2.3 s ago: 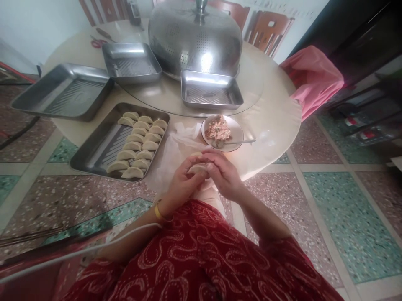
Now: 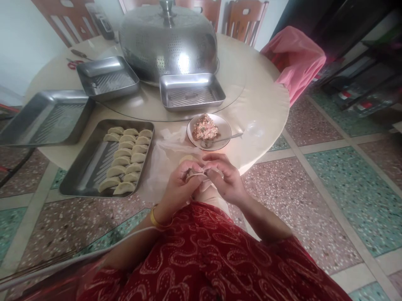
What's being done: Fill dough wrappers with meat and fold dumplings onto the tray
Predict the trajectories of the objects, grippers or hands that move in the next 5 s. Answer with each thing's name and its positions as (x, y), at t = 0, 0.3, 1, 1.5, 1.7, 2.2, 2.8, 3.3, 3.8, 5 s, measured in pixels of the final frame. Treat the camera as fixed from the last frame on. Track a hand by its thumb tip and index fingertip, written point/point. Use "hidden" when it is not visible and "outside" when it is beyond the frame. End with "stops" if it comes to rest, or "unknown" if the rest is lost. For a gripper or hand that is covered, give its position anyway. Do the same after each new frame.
folded dumpling: (197, 175) (198, 175) (199, 173) (203, 173) (202, 172) (204, 174) (205, 172) (207, 172) (209, 172) (215, 172)
left hand: (203, 176)/(199, 174) (203, 175)/(201, 171) (201, 174)/(202, 171) (208, 175)/(206, 176) (206, 173)/(204, 173) (209, 175)/(209, 178) (209, 172)/(207, 172) (210, 170)/(209, 171) (212, 171)/(209, 172) (213, 168)/(212, 169)
right hand: (208, 171)/(202, 173) (210, 174)/(203, 174) (212, 174)/(210, 175) (214, 171)/(210, 172) (215, 169)/(211, 170) (216, 170)/(214, 172) (216, 170)/(211, 171) (215, 177)/(214, 173) (217, 175)/(214, 173) (225, 173)/(219, 174)

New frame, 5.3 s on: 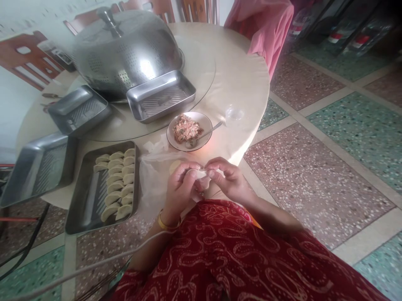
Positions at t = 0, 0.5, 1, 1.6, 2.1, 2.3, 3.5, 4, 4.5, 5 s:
folded dumpling: (199, 174) (201, 175) (203, 175) (226, 180) (229, 186) (230, 186) hidden (230, 190) (229, 190) (230, 193)
left hand: (195, 169)/(197, 170) (198, 170)/(201, 171) (199, 171)/(201, 171) (221, 179)/(227, 175) (226, 190)/(229, 189) (229, 189)/(229, 190) (230, 196)/(239, 191) (230, 193)/(236, 187) (228, 188)/(228, 187) (229, 191)/(230, 187)
right hand: (207, 172)/(205, 178) (209, 173)/(204, 175) (210, 175)/(205, 175) (227, 149)/(206, 153) (227, 154)/(212, 165) (227, 155)/(214, 167) (229, 154)/(209, 164) (225, 159)/(217, 169) (227, 159)/(205, 163) (226, 157)/(205, 165)

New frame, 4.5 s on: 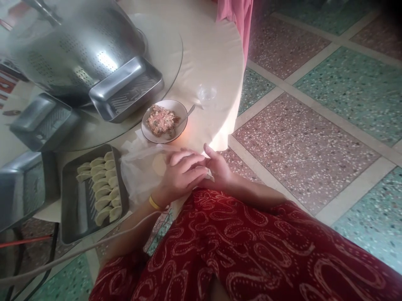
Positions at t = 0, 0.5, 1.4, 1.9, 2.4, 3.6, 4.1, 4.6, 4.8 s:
folded dumpling: (209, 174) (209, 176) (203, 174) (202, 176) (204, 174) (201, 172) (201, 175) (198, 176) (197, 177)
left hand: (206, 172)/(206, 171) (207, 175)/(208, 170) (195, 173)/(192, 170) (195, 173)/(193, 174) (196, 174)/(195, 171) (191, 176)/(190, 179) (193, 178)/(191, 178) (193, 181)/(187, 177) (190, 180)/(190, 180)
right hand: (205, 144)/(181, 152) (203, 142)/(181, 154) (207, 144)/(183, 146) (206, 145)/(182, 148) (206, 144)/(183, 148) (209, 141)/(189, 141) (207, 144)/(187, 147) (204, 145)/(185, 148) (203, 146)/(183, 149)

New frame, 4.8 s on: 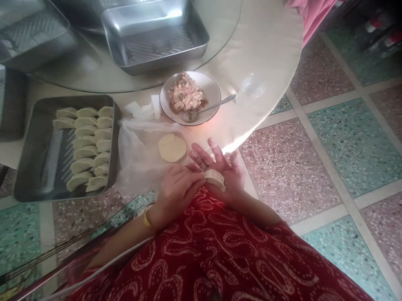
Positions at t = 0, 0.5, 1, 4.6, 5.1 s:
left hand: (204, 178)/(204, 179) (205, 179)/(205, 181) (204, 180)/(206, 181) (215, 188)/(217, 183) (216, 190)/(220, 186)
right hand: (234, 147)/(208, 140) (228, 148)/(202, 142) (222, 150)/(199, 147) (212, 152)/(197, 153) (213, 149)/(196, 156)

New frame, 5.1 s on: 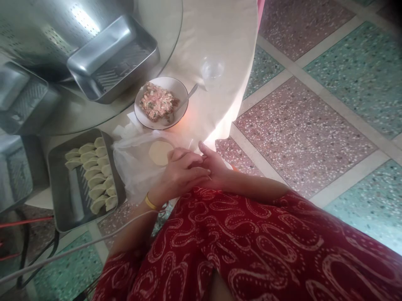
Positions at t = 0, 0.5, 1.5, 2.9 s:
folded dumpling: (205, 172) (203, 171) (146, 195) (84, 173)
left hand: (206, 178)/(209, 173) (196, 172)/(198, 164) (138, 204)/(136, 194) (82, 175)/(87, 168)
right hand: (197, 142)/(179, 154) (201, 140)/(180, 145) (138, 156)/(117, 167) (176, 126)/(164, 131)

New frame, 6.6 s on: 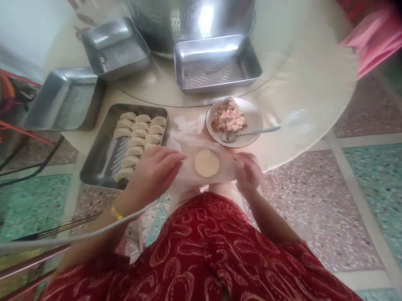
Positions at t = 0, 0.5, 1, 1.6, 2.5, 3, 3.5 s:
round dough wrapper: (207, 163) (210, 160) (212, 160) (207, 151) (217, 152) (208, 161) (241, 173)
left hand: (178, 164)/(183, 159) (210, 171)/(207, 171) (208, 166)/(206, 170) (201, 151)/(206, 149) (182, 128)/(225, 125) (181, 153)/(233, 136) (216, 148)/(262, 147)
right hand: (238, 167)/(234, 159) (225, 173)/(218, 171) (224, 171)/(218, 168) (212, 148)/(211, 149) (211, 165)/(215, 144) (210, 187)/(213, 192) (251, 207)/(245, 197)

